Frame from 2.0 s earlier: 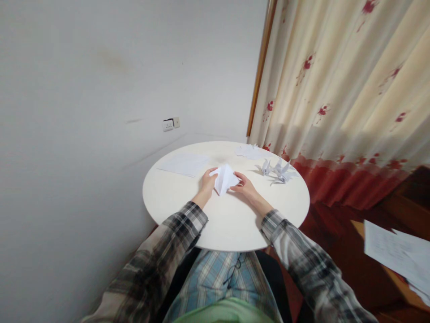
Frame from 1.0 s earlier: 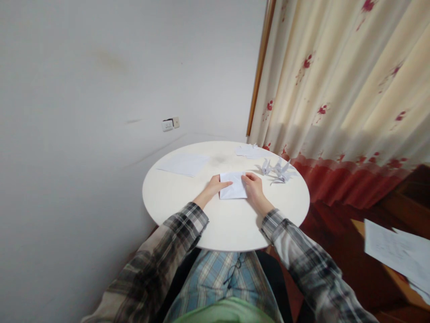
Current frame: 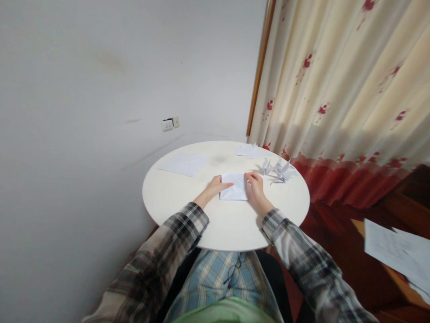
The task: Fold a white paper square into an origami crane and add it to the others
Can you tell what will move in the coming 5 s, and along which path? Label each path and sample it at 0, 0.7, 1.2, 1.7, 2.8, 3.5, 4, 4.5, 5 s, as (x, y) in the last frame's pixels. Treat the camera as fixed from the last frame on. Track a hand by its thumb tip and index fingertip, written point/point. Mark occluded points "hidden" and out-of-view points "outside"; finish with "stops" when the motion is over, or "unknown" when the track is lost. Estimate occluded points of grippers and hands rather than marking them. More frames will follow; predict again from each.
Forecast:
partly folded white paper square: (234, 187) (234, 187) (234, 187) (233, 186) (233, 190) (233, 191) (233, 196) stops
right hand: (247, 175)/(247, 179) (246, 175)/(246, 176) (247, 173)/(246, 177) (240, 178)/(242, 182) (237, 181)/(237, 183) (242, 177)/(240, 180) (238, 180)/(236, 183) (237, 181)/(235, 184) (234, 185)/(235, 185)

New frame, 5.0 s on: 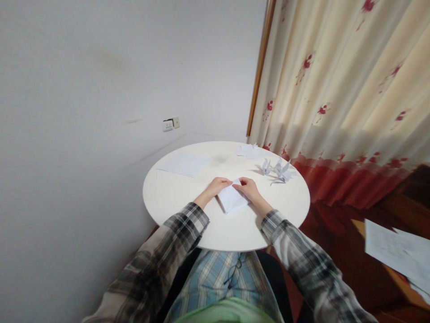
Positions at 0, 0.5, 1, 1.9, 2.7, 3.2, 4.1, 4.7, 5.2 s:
partly folded white paper square: (232, 197) (231, 198) (231, 197) (231, 189) (231, 194) (231, 196) (232, 197) (232, 189) (232, 188)
left hand: (232, 184)/(233, 186) (233, 184)/(232, 186) (233, 183)/(232, 185) (229, 178)/(227, 178) (232, 184)/(230, 184) (233, 186)/(232, 187) (234, 187)/(231, 188) (232, 180)/(230, 180) (231, 178)/(228, 179)

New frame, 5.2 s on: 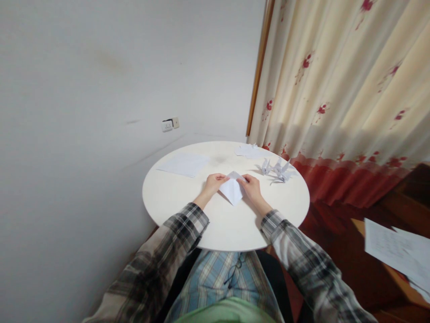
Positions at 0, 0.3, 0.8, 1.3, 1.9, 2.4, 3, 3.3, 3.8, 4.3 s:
right hand: (239, 179)/(238, 181) (240, 178)/(239, 180) (241, 178)/(239, 179) (242, 176)/(241, 178) (245, 175)/(242, 176) (245, 175)/(242, 176) (247, 174)/(243, 176) (245, 175)/(241, 176) stops

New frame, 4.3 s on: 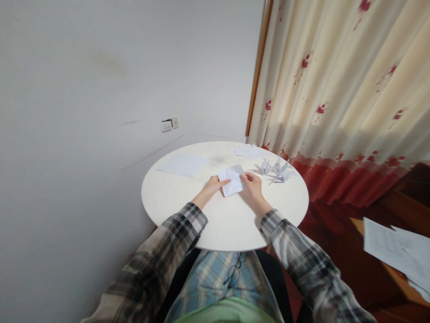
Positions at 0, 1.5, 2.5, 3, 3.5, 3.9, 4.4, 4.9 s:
partly folded white paper square: (231, 180) (239, 178) (242, 175) (235, 183) (232, 188) stops
right hand: (242, 176)/(240, 175) (245, 174)/(246, 176) (250, 173)/(252, 177) (239, 179)/(240, 177) unknown

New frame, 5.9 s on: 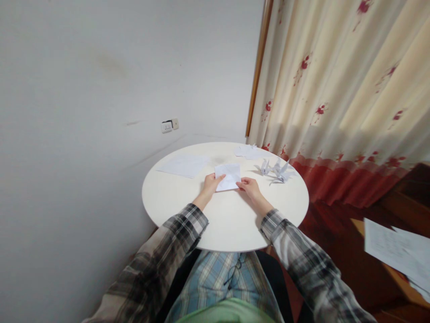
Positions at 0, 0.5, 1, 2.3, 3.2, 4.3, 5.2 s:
partly folded white paper square: (228, 177) (226, 176) (228, 177) (231, 180) (230, 190) (231, 192) (229, 195)
left hand: (227, 175)/(225, 175) (225, 174)/(223, 174) (227, 176)/(225, 173) (225, 177)/(223, 175) (230, 184)/(230, 183) stops

